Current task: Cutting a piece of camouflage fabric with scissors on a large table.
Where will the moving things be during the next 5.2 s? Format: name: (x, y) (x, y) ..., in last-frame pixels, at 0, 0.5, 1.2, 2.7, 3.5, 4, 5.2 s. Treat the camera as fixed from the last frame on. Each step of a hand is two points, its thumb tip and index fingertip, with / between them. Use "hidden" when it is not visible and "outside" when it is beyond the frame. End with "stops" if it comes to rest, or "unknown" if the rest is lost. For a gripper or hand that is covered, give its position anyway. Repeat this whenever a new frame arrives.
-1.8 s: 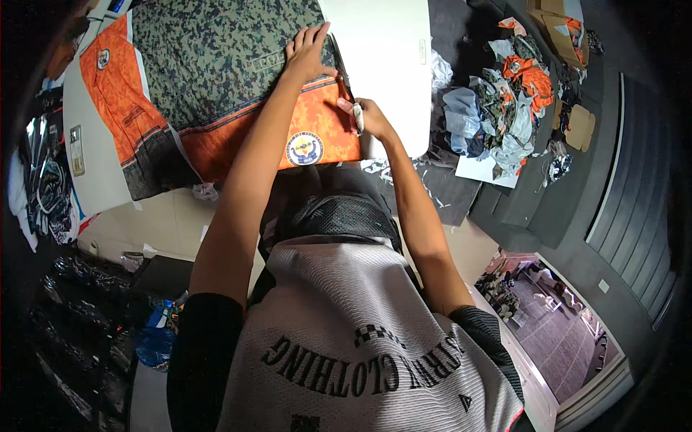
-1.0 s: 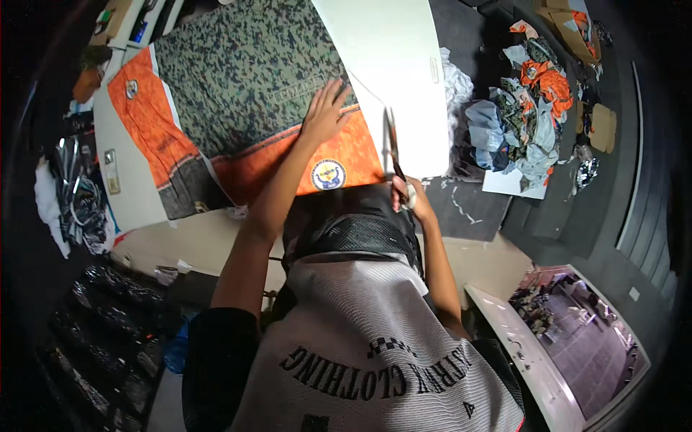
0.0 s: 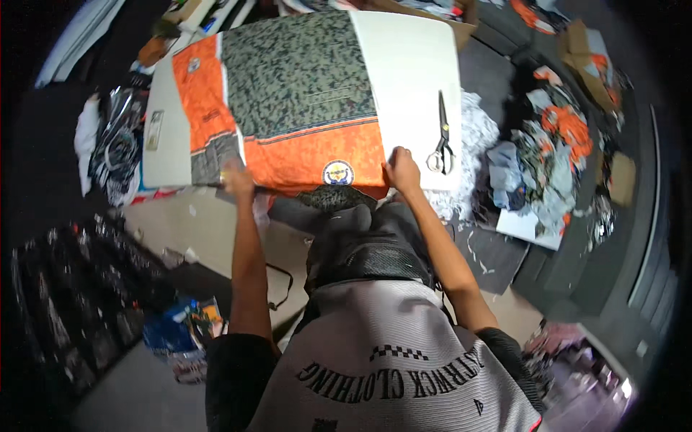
black tailor's scissors: (443, 137) (443, 137) (443, 137) (434, 141) (387, 189) (372, 195) (364, 184)
camouflage and orange printed fabric: (287, 103) (279, 107) (277, 107) (262, 125) stops
left hand: (244, 168)/(231, 160) (200, 191)/(200, 193) (207, 224)/(208, 224) (355, 173)/(363, 152) (362, 178)/(370, 161) (362, 186)/(366, 169) (360, 195)/(372, 174)
right hand: (389, 160)/(397, 157) (409, 168)/(412, 172) (405, 215)/(412, 217) (422, 160)/(431, 160) (392, 207)/(381, 215) (376, 217)/(376, 229) (364, 209)/(363, 215)

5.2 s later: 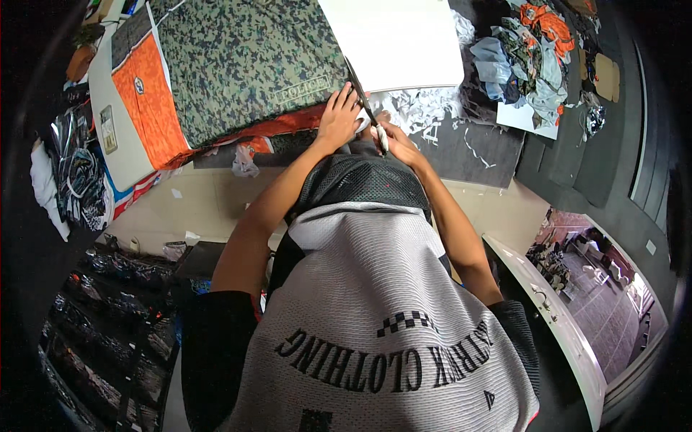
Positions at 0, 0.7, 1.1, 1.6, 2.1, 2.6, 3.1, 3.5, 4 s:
black tailor's scissors: (367, 106) (365, 103) (364, 101) (363, 98) (362, 92) (358, 89) (357, 84) stops
left hand: (359, 118)/(367, 93) (354, 117)/(365, 92) (358, 117)/(361, 99) (359, 117)/(366, 94) (357, 119)/(358, 102) stops
right hand: (371, 132)/(371, 138) (367, 125)/(368, 130) (367, 120)/(368, 125) (365, 118)/(365, 121) (364, 111)/(364, 117) (359, 107)/(360, 115) (360, 105)/(361, 112) (359, 100)/(360, 110) (356, 95)/(356, 105)

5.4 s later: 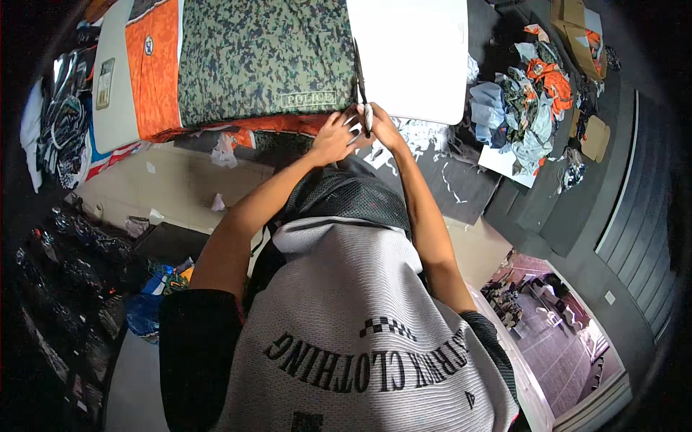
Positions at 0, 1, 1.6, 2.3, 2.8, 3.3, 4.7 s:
black tailor's scissors: (362, 90) (361, 79) (360, 72) (358, 67) (358, 59) (355, 48) (353, 24)
right hand: (358, 108)/(359, 119) (357, 96)/(359, 107) (356, 88)/(358, 101) (356, 80)/(358, 93) (356, 72)/(357, 85) (351, 63)/(353, 76) (348, 35)/(352, 49)

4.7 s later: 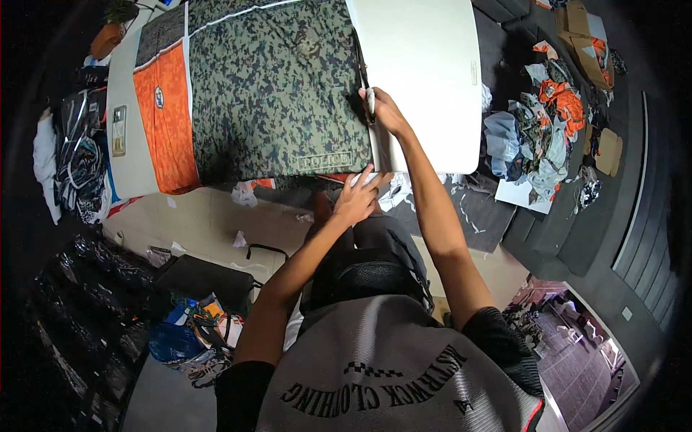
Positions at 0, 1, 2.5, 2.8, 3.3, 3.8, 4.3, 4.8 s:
black tailor's scissors: (364, 77) (364, 63) (358, 42) (357, 41) (356, 38) (355, 36) (357, 41) (431, 110)
camouflage and orange printed fabric: (263, 95) (263, 95) (263, 95) (263, 95) (263, 95) (263, 95) (263, 95) (253, 81)
left hand: (375, 199)/(374, 190) (374, 199)/(374, 192) (374, 199)/(376, 193) (374, 200)/(376, 191) (375, 201)/(377, 192) (376, 200)/(377, 194) (373, 194)/(380, 184) (298, 137)/(299, 133)
right hand: (360, 90)/(365, 103) (358, 71)/(363, 87) (352, 49)/(357, 64) unknown

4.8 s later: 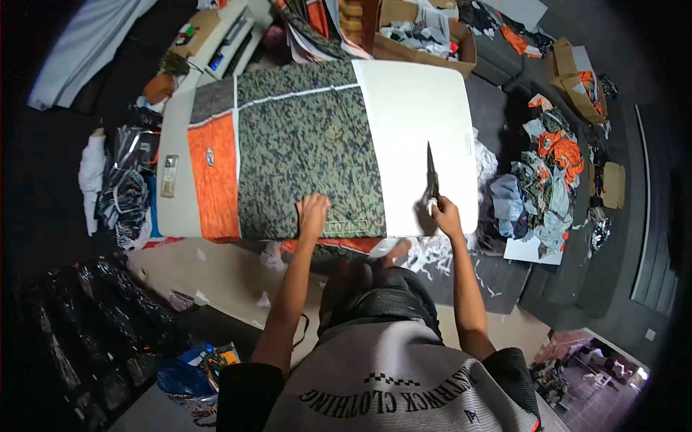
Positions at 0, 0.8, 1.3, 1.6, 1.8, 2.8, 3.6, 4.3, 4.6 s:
black tailor's scissors: (432, 181) (438, 181) (438, 181) (438, 181) (438, 181) (438, 177) (417, 205) (410, 208) (407, 207)
camouflage and orange printed fabric: (290, 157) (285, 175) (276, 179) (282, 174) (294, 169) (320, 230) stops
left hand: (325, 207)/(326, 203) (315, 302)/(320, 285) (294, 281)/(305, 276) (328, 253)/(331, 252) (349, 225)/(347, 220) (366, 210)/(364, 204) (366, 214)/(364, 193) stops
right hand: (433, 205)/(431, 203) (383, 214)/(387, 207) (379, 208)/(386, 202) (380, 215)/(385, 208) (382, 203)/(384, 199) (434, 202)/(443, 196) (432, 214)/(440, 217) (427, 213)/(433, 211) (422, 214)/(430, 212)

